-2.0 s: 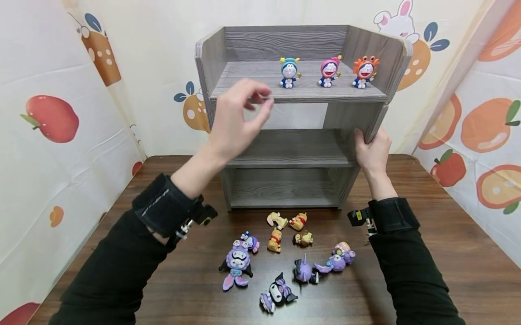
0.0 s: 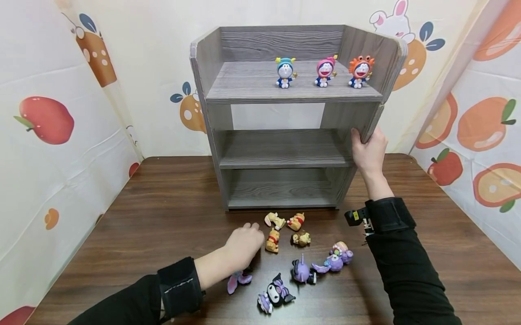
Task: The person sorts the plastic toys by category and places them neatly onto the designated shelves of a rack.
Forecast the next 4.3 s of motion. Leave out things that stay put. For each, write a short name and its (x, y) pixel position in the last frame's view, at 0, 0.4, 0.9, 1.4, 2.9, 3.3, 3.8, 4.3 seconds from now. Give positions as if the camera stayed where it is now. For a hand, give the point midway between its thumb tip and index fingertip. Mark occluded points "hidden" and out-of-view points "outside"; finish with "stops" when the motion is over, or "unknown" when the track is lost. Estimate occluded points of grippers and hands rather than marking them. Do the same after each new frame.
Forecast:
Doraemon figure with purple hat: hidden (246, 229) (243, 230) (244, 231) (246, 122) (239, 74) (242, 71) hidden
left hand: (253, 247) (250, 232) (248, 231) (246, 233) (246, 121) (237, 69) (239, 64) (239, 64)

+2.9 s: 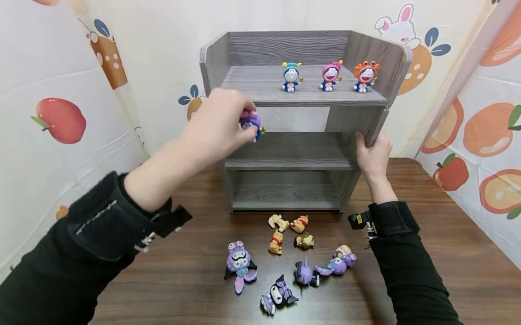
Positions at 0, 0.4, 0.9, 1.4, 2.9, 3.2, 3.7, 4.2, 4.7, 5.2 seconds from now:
Doraemon figure with purple hat: (252, 125) (246, 78) (250, 75) hidden (242, 76) stops
purple bunny-hood Kuromi figure with black horns: (239, 262) (239, 262) (239, 262) (239, 262) (239, 262) (239, 262) (239, 262) (245, 270) (248, 261) (243, 239)
left hand: (253, 123) (245, 74) (246, 69) (247, 68) (268, 164) (265, 213) (252, 259) (245, 267) (247, 263) (249, 243)

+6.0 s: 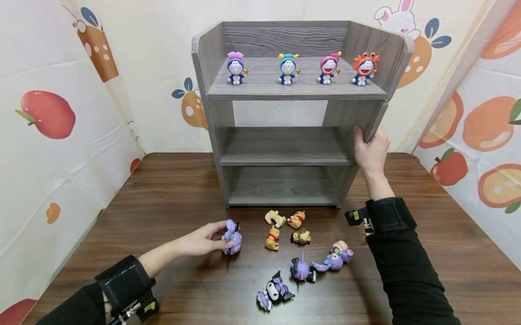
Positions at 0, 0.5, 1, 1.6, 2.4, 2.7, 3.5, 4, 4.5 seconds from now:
purple bunny-hood Kuromi figure with black horns: (232, 238) (232, 239) (231, 242) (233, 241) (236, 242) (236, 243) (248, 177) (249, 143) (245, 140)
left hand: (235, 243) (230, 235) (230, 241) (233, 244) (235, 245) (231, 246) (245, 179) (247, 141) (241, 132)

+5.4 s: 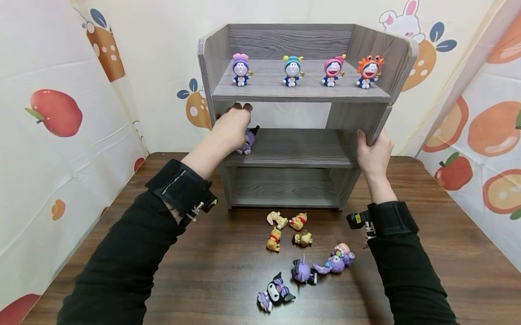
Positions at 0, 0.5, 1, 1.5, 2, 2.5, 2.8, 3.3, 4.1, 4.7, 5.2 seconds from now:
black Kuromi figure with purple striped bow: (275, 292) (275, 292) (275, 292) (280, 291) (270, 277) (257, 241) (257, 235) (251, 239) (246, 242) (272, 210) (282, 160)
left hand: (245, 124) (272, 159) (284, 257) (282, 296) (271, 278) (262, 243) (262, 237) (255, 242) (249, 243) (274, 208) (285, 157)

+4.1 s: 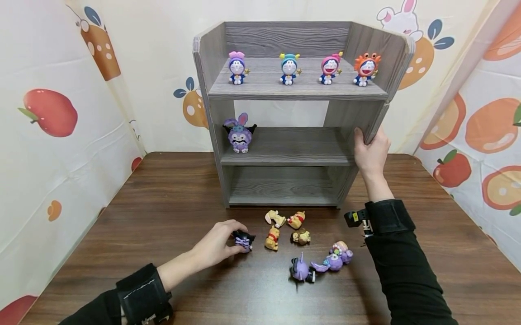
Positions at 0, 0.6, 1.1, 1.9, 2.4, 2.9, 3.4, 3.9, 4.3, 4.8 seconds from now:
black Kuromi figure with purple striped bow: (243, 241) (269, 209) (279, 159) (278, 138) stops
left hand: (247, 243) (271, 207) (282, 156) (281, 133) (281, 132) (281, 130) (277, 134) (226, 145) (216, 146) (220, 145)

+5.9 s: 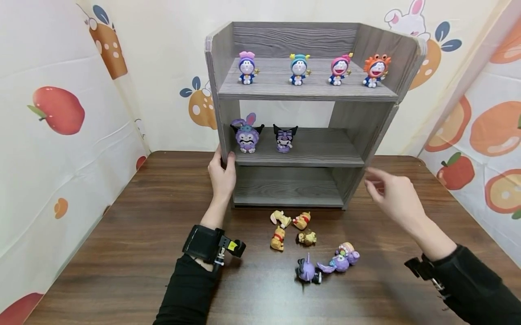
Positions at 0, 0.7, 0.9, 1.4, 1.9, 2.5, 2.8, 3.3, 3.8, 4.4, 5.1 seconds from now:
purple long-eared rabbit figure: (343, 260) (343, 260) (337, 263) (332, 264) (337, 246) (339, 237) stops
right hand: (368, 177) (340, 263) (341, 266) (341, 261) (337, 252) (341, 242) (341, 242) (344, 235) (343, 231) (340, 230) (335, 236)

